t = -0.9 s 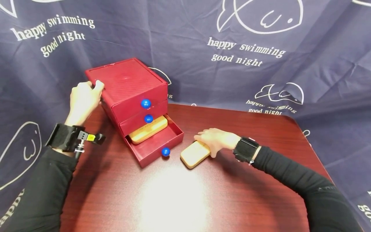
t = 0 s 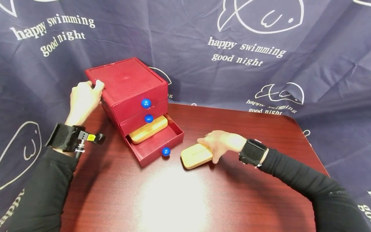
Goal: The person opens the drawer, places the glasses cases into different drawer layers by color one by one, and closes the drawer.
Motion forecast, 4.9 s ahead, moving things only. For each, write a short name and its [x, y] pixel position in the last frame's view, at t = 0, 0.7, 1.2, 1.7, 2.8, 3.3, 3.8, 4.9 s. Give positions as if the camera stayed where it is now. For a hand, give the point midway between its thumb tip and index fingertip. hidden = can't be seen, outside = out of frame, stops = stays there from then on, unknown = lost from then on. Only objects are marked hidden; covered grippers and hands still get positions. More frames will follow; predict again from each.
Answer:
light wooden glasses case: [197, 155] [197, 153] [193, 141] [189, 138] [170, 127] [167, 130] [165, 132] [156, 136]
right hand: [206, 155] [207, 155] [204, 144] [200, 140] [179, 123] [176, 125] [172, 125] [165, 132]

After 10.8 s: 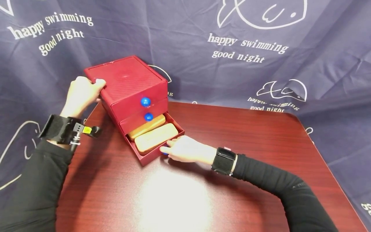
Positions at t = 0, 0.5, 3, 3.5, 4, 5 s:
red drawer with blue knob: [157, 148] [156, 147] [149, 137] [148, 135] [147, 133] [145, 131]
right hand: [164, 156] [161, 156] [149, 143] [147, 140] [145, 139] [142, 134]

